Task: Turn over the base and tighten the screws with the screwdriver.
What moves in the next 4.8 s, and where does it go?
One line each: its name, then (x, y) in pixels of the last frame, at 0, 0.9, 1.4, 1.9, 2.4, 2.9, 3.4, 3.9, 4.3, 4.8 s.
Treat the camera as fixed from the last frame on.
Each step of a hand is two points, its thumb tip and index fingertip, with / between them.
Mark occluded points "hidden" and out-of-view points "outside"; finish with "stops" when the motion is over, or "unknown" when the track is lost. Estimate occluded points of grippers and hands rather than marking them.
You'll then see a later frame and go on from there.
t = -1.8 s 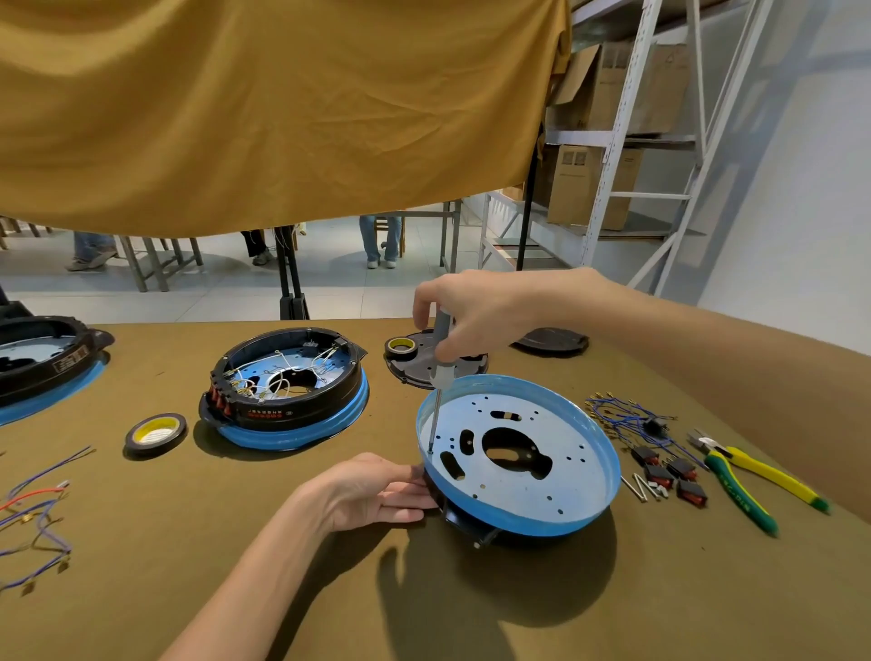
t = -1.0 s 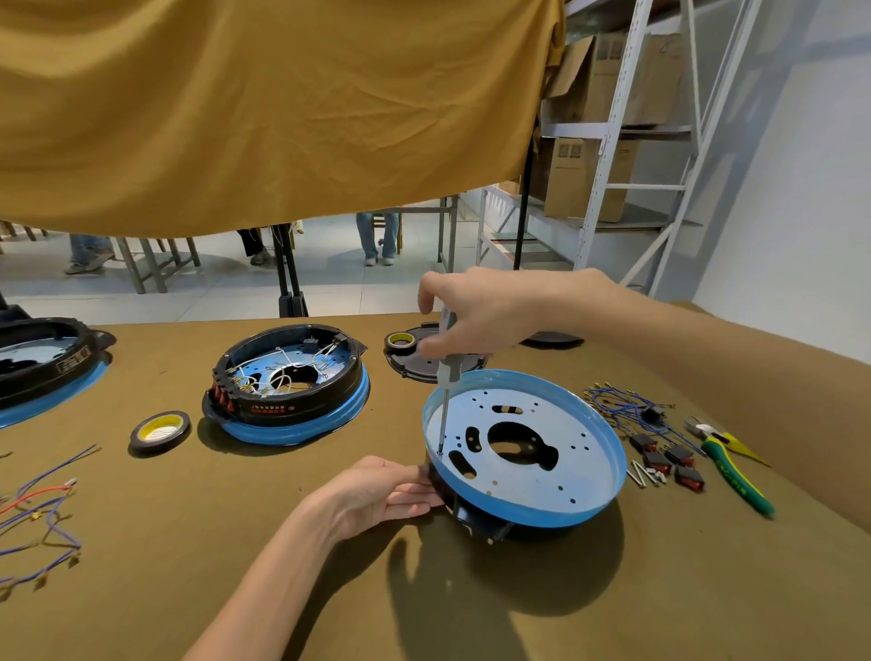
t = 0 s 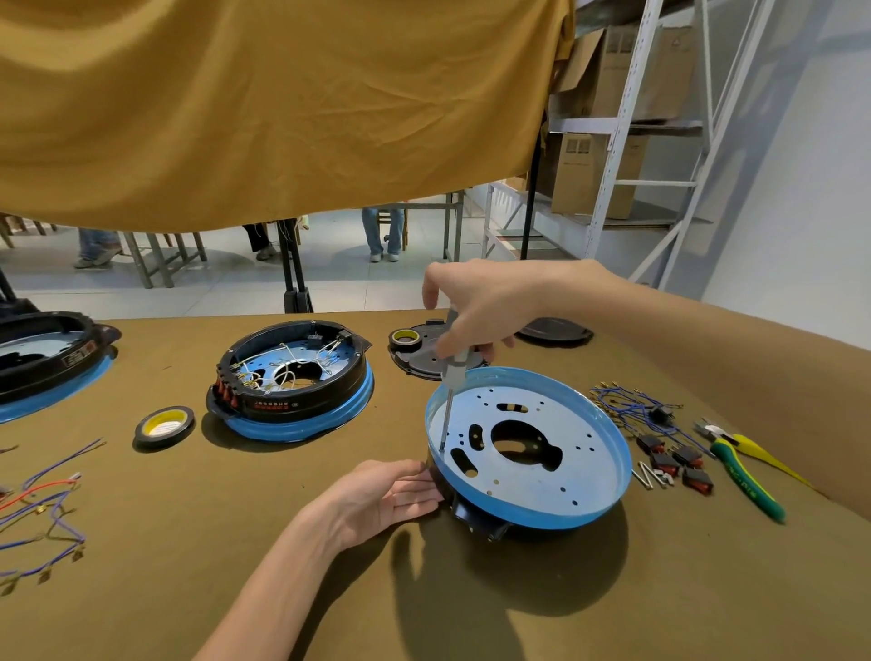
right hand: (437, 344)/(439, 309) (442, 326)/(464, 309) (452, 353)/(440, 307) (426, 349)/(434, 309) (415, 341)/(433, 319) (427, 342)/(436, 316) (433, 349)/(440, 316) (427, 352)/(434, 319) (439, 367)/(426, 319) (437, 367)/(424, 321)

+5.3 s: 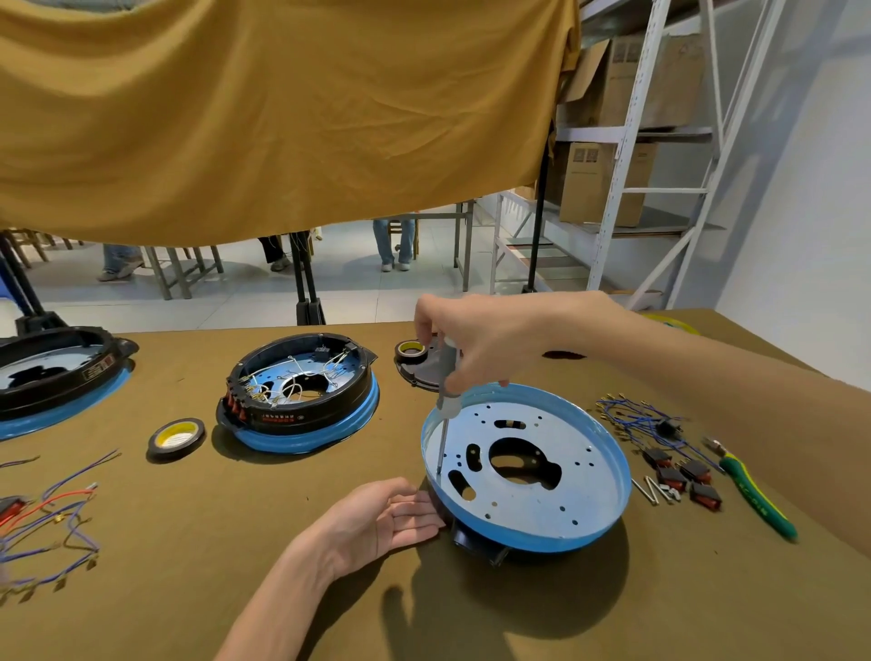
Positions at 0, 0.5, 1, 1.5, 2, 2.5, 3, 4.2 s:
left hand: (421, 495)/(432, 501) (420, 495)/(432, 502) (420, 495)/(431, 502) (421, 494)/(429, 503) (429, 456)/(435, 501) (436, 459)/(436, 500) stops
right hand: (438, 384)/(433, 342) (433, 383)/(430, 338) (433, 381)/(424, 346) (421, 384)/(434, 357) (438, 386)/(439, 367) (428, 383)/(433, 370) (447, 389)/(434, 366) (437, 384)/(441, 361)

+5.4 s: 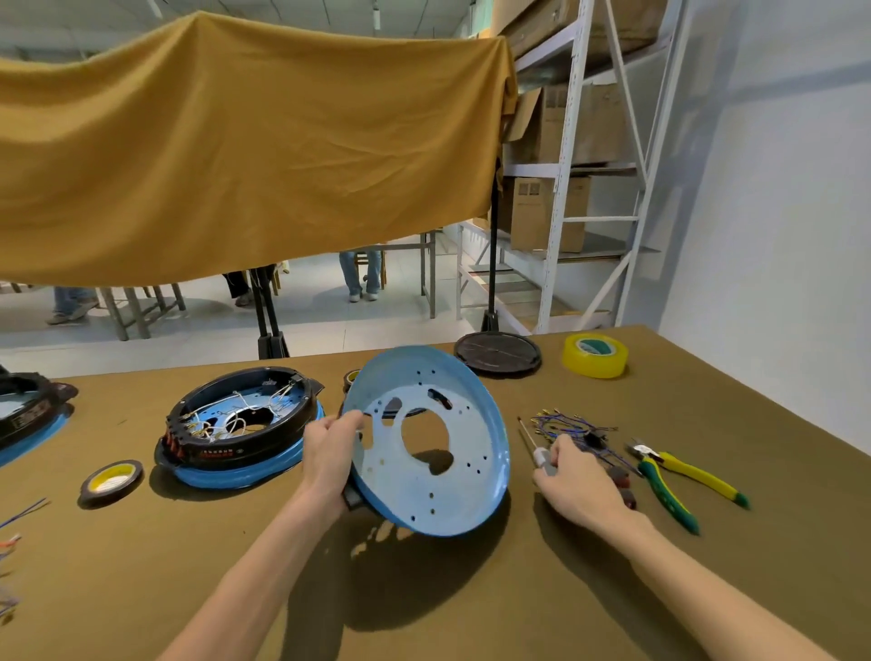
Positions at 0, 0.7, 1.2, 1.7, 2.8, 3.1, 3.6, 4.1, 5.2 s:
blue and black round base: (425, 440) (424, 473) (417, 490) (422, 507) stops
gray-handled screwdriver: (539, 454) (539, 466) (538, 477) stops
left hand: (367, 420)/(365, 430) (472, 570)/(469, 475) (462, 548)/(449, 511) (356, 468)/(345, 441) (351, 466)/(351, 443) (351, 472)/(357, 449) (350, 470)/(359, 448) (351, 470)/(359, 451) (347, 469)/(353, 452)
right hand: (536, 468)/(552, 465) (482, 437)/(493, 428) (480, 452)/(479, 438) (477, 449)/(473, 445) (493, 453)/(481, 445) (489, 450)/(479, 441) (466, 433)/(464, 428) (461, 425)/(460, 425) (471, 424)/(468, 443)

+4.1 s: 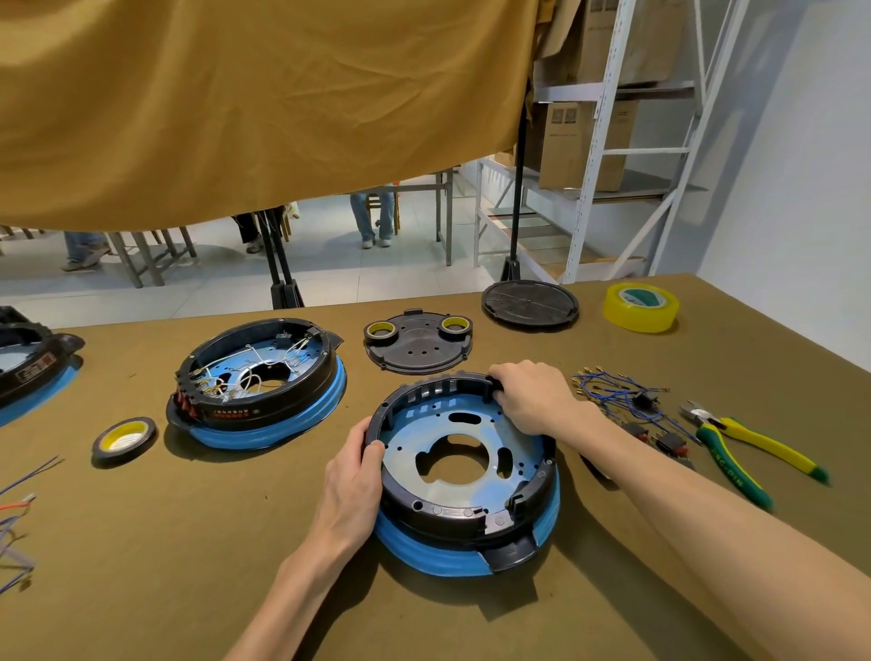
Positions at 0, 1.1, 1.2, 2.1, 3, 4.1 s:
left hand: (379, 436)/(386, 413) (374, 433)/(379, 414) (377, 435)/(373, 409) (483, 410)/(481, 367) (483, 406)/(480, 365) (477, 405)/(476, 363)
right hand: (497, 385)/(496, 384) (510, 385)/(506, 405) (508, 382)/(504, 405) (657, 477)/(635, 458) (509, 370)/(499, 364) (491, 374)/(477, 370)

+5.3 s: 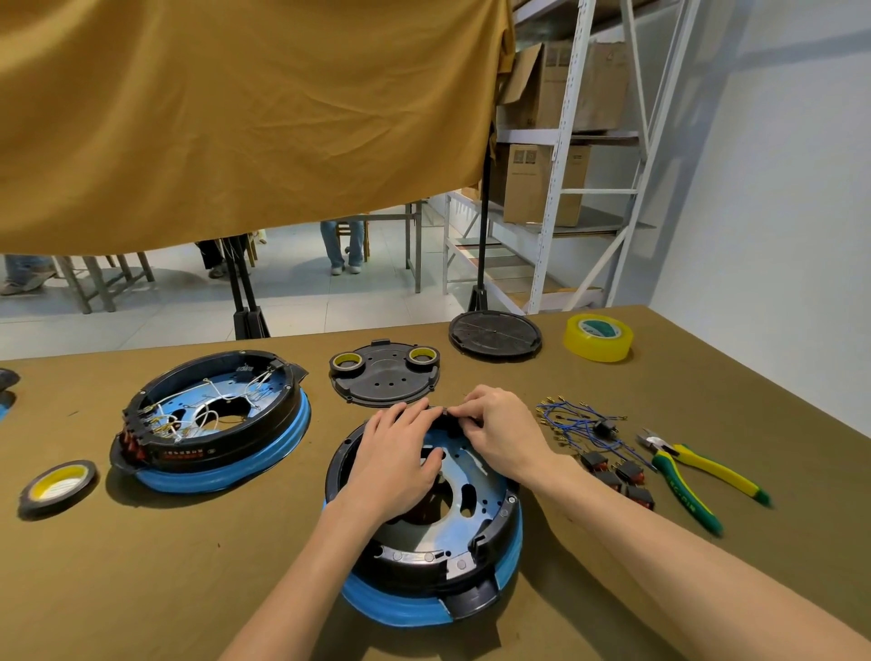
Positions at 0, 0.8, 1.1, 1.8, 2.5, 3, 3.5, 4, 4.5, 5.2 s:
blue and black round base: (425, 515) (396, 522) (397, 518) (395, 516) (395, 518) (397, 485) (375, 461) (405, 440) (461, 494) (442, 498)
left hand: (443, 442)/(441, 398) (440, 473)/(426, 482) (448, 489)/(399, 456) (442, 503)/(448, 468) (504, 480)/(468, 442) (465, 499)/(472, 429) (445, 466)/(435, 386) (384, 388)/(370, 341) (383, 436)/(394, 447) (366, 462)/(358, 479)
right hand: (459, 413)/(446, 401) (477, 462)/(475, 456) (474, 454)/(477, 454) (473, 454)/(480, 462) (485, 444)/(485, 473) (476, 438)/(489, 473) (469, 424)/(457, 439) (492, 378)/(521, 357) (510, 413)/(516, 427) (585, 484)/(586, 482)

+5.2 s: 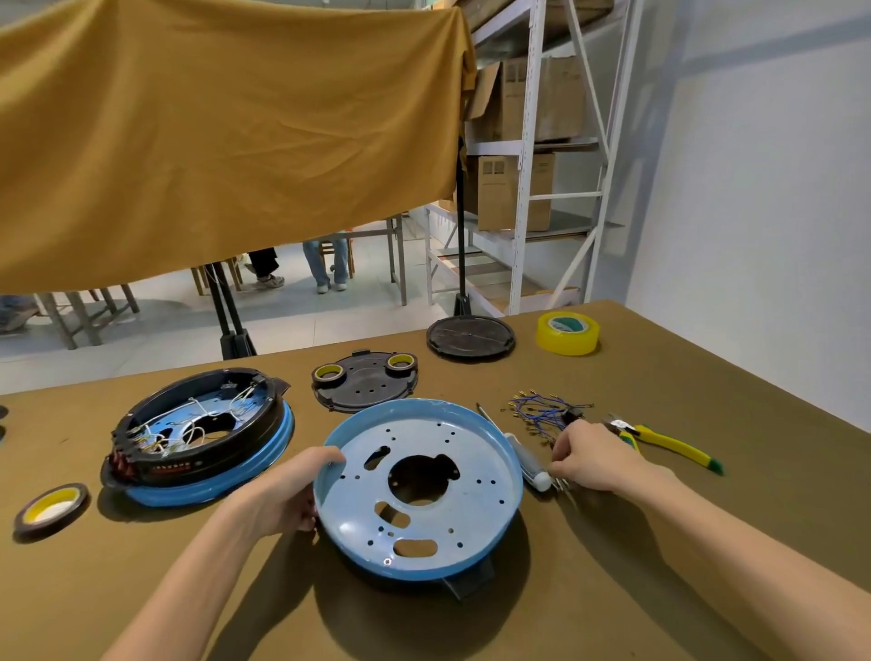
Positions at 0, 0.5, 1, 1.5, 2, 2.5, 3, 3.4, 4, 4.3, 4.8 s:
blue and black round base: (419, 491) (444, 492) (447, 491) (449, 500) stops
small silver screw: hidden hidden hidden (367, 449) (352, 464) hidden hidden hidden hidden hidden hidden
left hand: (345, 462)/(340, 480) (370, 463)/(369, 481) (356, 437)/(372, 487) (354, 459)/(372, 486) (349, 463)/(367, 485) (352, 462)/(367, 491) (355, 461)/(372, 497) (354, 461)/(371, 498) (355, 458)/(370, 502) stops
right hand: (552, 467)/(553, 466) (546, 466)/(554, 461) (494, 408)/(497, 401) (372, 439)/(364, 431) (358, 459)/(346, 450) (361, 455)/(348, 457) (364, 460)/(355, 462) (360, 462)/(355, 465) (354, 464)/(355, 461) (350, 469)/(354, 465) (347, 465)/(354, 466)

